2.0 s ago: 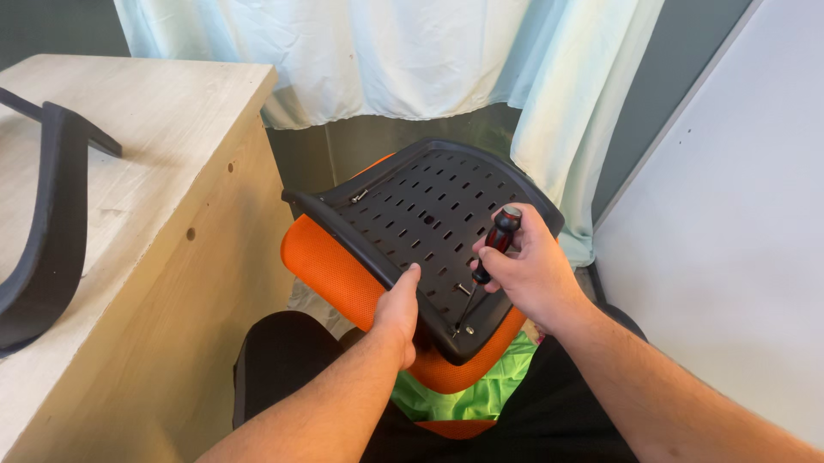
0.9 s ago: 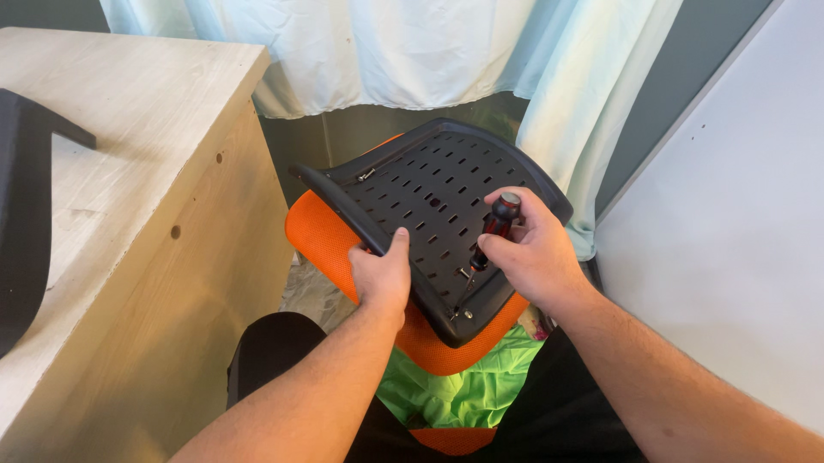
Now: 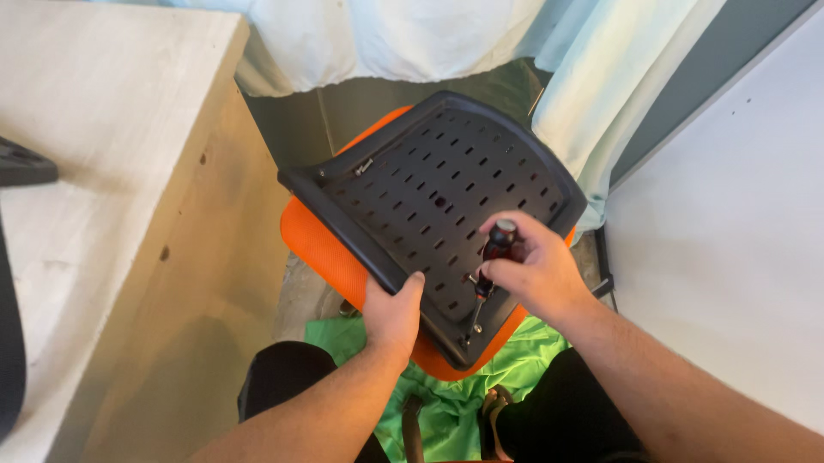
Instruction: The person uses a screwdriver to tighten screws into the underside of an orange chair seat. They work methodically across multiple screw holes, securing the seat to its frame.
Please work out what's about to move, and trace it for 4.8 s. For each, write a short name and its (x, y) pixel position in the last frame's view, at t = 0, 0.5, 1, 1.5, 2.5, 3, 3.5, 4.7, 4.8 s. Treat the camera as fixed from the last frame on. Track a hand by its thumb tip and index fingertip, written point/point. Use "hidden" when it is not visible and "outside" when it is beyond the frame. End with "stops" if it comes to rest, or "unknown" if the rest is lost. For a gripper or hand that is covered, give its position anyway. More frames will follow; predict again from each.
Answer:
red and black screwdriver: (493, 261) (505, 261) (514, 276) (515, 277) (510, 265) (507, 265) (510, 264) (510, 268) (512, 272)
black perforated chair seat with orange cushion: (440, 206) (447, 222) (442, 235) stops
left hand: (419, 274)/(399, 260) (439, 285)/(432, 284) (426, 300)/(420, 304) (433, 310)/(403, 304) (519, 289)/(510, 265) (523, 285)/(506, 260) (522, 275)/(513, 261) (513, 280)/(509, 264) (515, 278)/(516, 264)
right hand: (485, 268)/(483, 231) (497, 264)/(505, 225) (519, 284)/(523, 230) (527, 268)/(517, 220) (537, 237)/(516, 217) (524, 237)/(513, 226) (536, 244)/(512, 225) (533, 242)/(518, 219) (531, 243)/(510, 225)

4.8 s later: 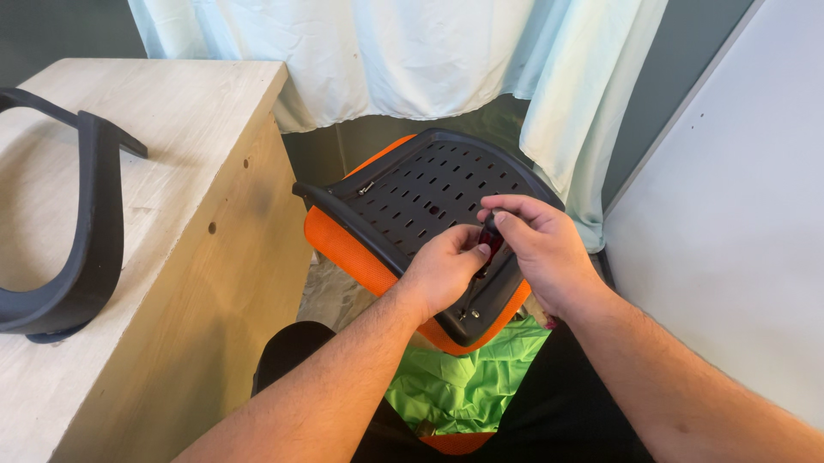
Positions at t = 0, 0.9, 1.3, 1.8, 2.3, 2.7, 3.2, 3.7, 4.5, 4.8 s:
left hand: (490, 247)/(494, 240) (498, 253)/(487, 232) (488, 246)/(485, 241) (419, 268)/(377, 255) (419, 268)/(404, 269) (421, 275)/(413, 277) (413, 265)/(402, 257) (483, 265)/(473, 255) (422, 269)/(398, 269) (419, 262)/(397, 258)
right hand: (500, 216)/(485, 206) (491, 214)/(483, 206) (484, 218)/(478, 204) (488, 236)/(474, 197) (481, 242)/(474, 200) (475, 237)/(468, 195) (478, 246)/(478, 211) (483, 220)/(473, 205) (479, 239)/(476, 225) (479, 234)/(478, 224)

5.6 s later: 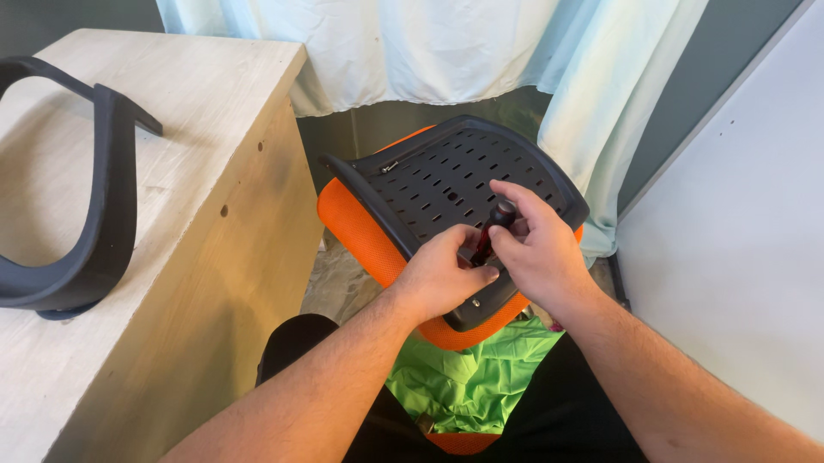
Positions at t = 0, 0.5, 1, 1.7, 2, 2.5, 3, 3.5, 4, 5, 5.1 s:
left hand: (492, 275)/(481, 249) (489, 253)/(485, 244) (497, 259)/(486, 245) (489, 254)/(486, 239) (494, 245)/(489, 229) (493, 249)/(487, 236) (496, 258)/(487, 249) (493, 255)/(487, 238) (491, 260)/(489, 250) (490, 262)/(488, 252) (494, 271)/(482, 247)
right hand: (498, 233)/(496, 194) (507, 217)/(490, 201) (503, 214)/(496, 207) (500, 215)/(485, 205) (502, 213)/(485, 202) (506, 221)/(487, 206) (494, 218)/(488, 209) (499, 221)/(489, 209) (501, 219)/(491, 210) (496, 227)/(485, 209) (490, 226)/(485, 214)

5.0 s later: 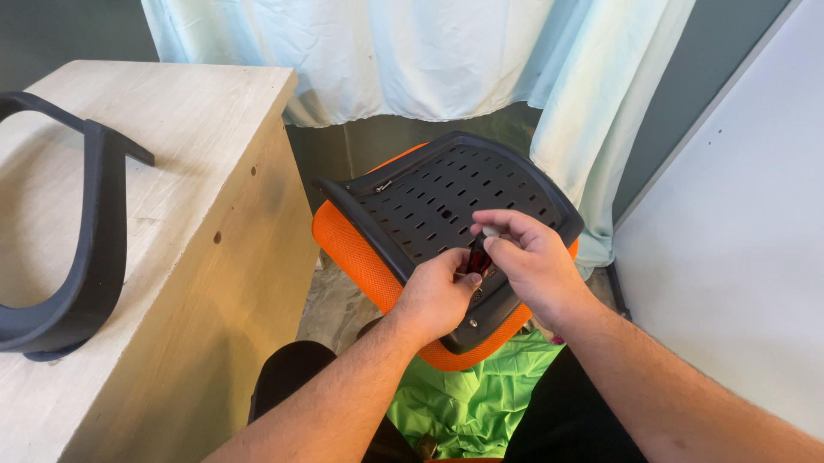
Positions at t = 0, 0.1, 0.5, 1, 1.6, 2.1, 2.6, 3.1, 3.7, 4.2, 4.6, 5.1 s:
red and black screwdriver: (478, 258) (477, 260) (475, 263) (472, 261) (480, 267) (487, 272) (481, 260) (480, 256) (514, 276) stops
left hand: (483, 275)/(482, 264) (487, 284)/(475, 260) (485, 285)/(472, 270) (482, 283)/(477, 266) (452, 337)/(449, 319) (481, 316)/(465, 288) (488, 282)/(478, 266) (486, 278)/(476, 262) (457, 286)/(459, 288) (463, 286)/(460, 293) (466, 295)/(463, 296) (466, 297)/(463, 298)
right hand: (487, 240)/(476, 222) (482, 239)/(477, 227) (479, 242)/(482, 229) (479, 245)/(467, 223) (480, 256)/(478, 233) (480, 256)/(489, 248) (488, 238)/(488, 229) (488, 245)/(482, 222) (514, 265)/(523, 250) (515, 268)/(524, 254) (518, 270)/(526, 255) (519, 272)/(526, 257)

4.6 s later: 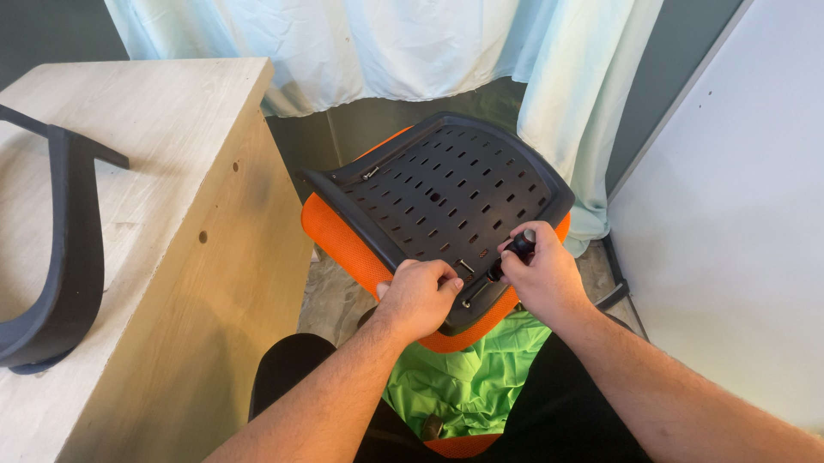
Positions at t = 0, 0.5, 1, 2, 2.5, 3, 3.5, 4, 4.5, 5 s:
red and black screwdriver: (505, 261) (505, 262) (499, 261) (501, 260) (492, 258) (487, 264) (485, 255) stops
left hand: (457, 283)/(454, 284) (457, 285)/(455, 285) (458, 281)/(454, 281) (457, 287)/(453, 285) (457, 289)/(453, 285) (465, 277)/(458, 268) (487, 271)/(485, 255) (491, 279)/(483, 263) (487, 278)/(475, 260) (485, 275)/(483, 255)
right hand: (508, 255)/(516, 239) (509, 257)/(516, 241) (501, 257)/(506, 237) (510, 246)/(500, 224) (505, 243)/(486, 223) (496, 244)/(482, 231) (500, 233)/(481, 223) (497, 238)/(486, 224) (489, 238)/(480, 222) (497, 238)/(479, 225)

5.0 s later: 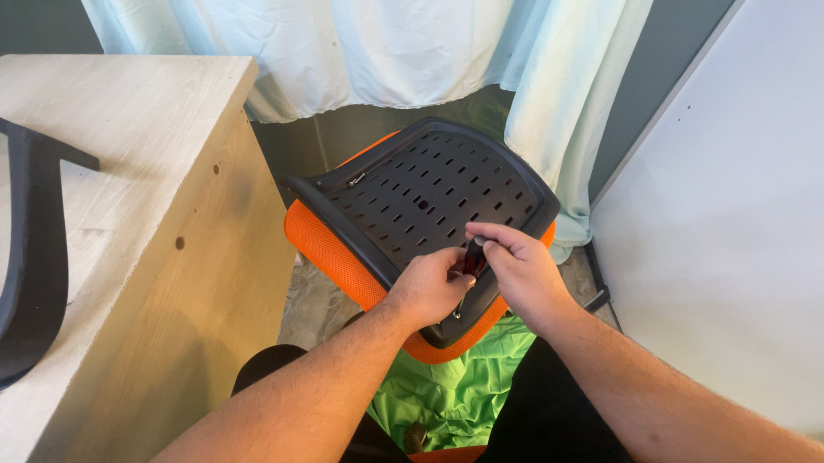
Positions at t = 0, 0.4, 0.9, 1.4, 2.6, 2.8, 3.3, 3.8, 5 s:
red and black screwdriver: (471, 261) (473, 267) (470, 264) (470, 265) (472, 261) (474, 267) (474, 264) (473, 281) (474, 288)
left hand: (474, 280)/(473, 260) (475, 288)/(467, 270) (473, 283)/(469, 260) (474, 285)/(472, 263) (472, 281)/(473, 260) (476, 287)/(468, 268) (477, 283)/(471, 263) (420, 266)/(401, 262) (418, 282)/(397, 288)
right hand: (487, 243)/(469, 231) (479, 250)/(468, 234) (483, 248)/(469, 233) (479, 248)/(471, 225) (485, 242)/(471, 218) (480, 248)/(467, 232) (486, 246)/(461, 233) (472, 254)/(487, 263) (508, 287)/(492, 294)

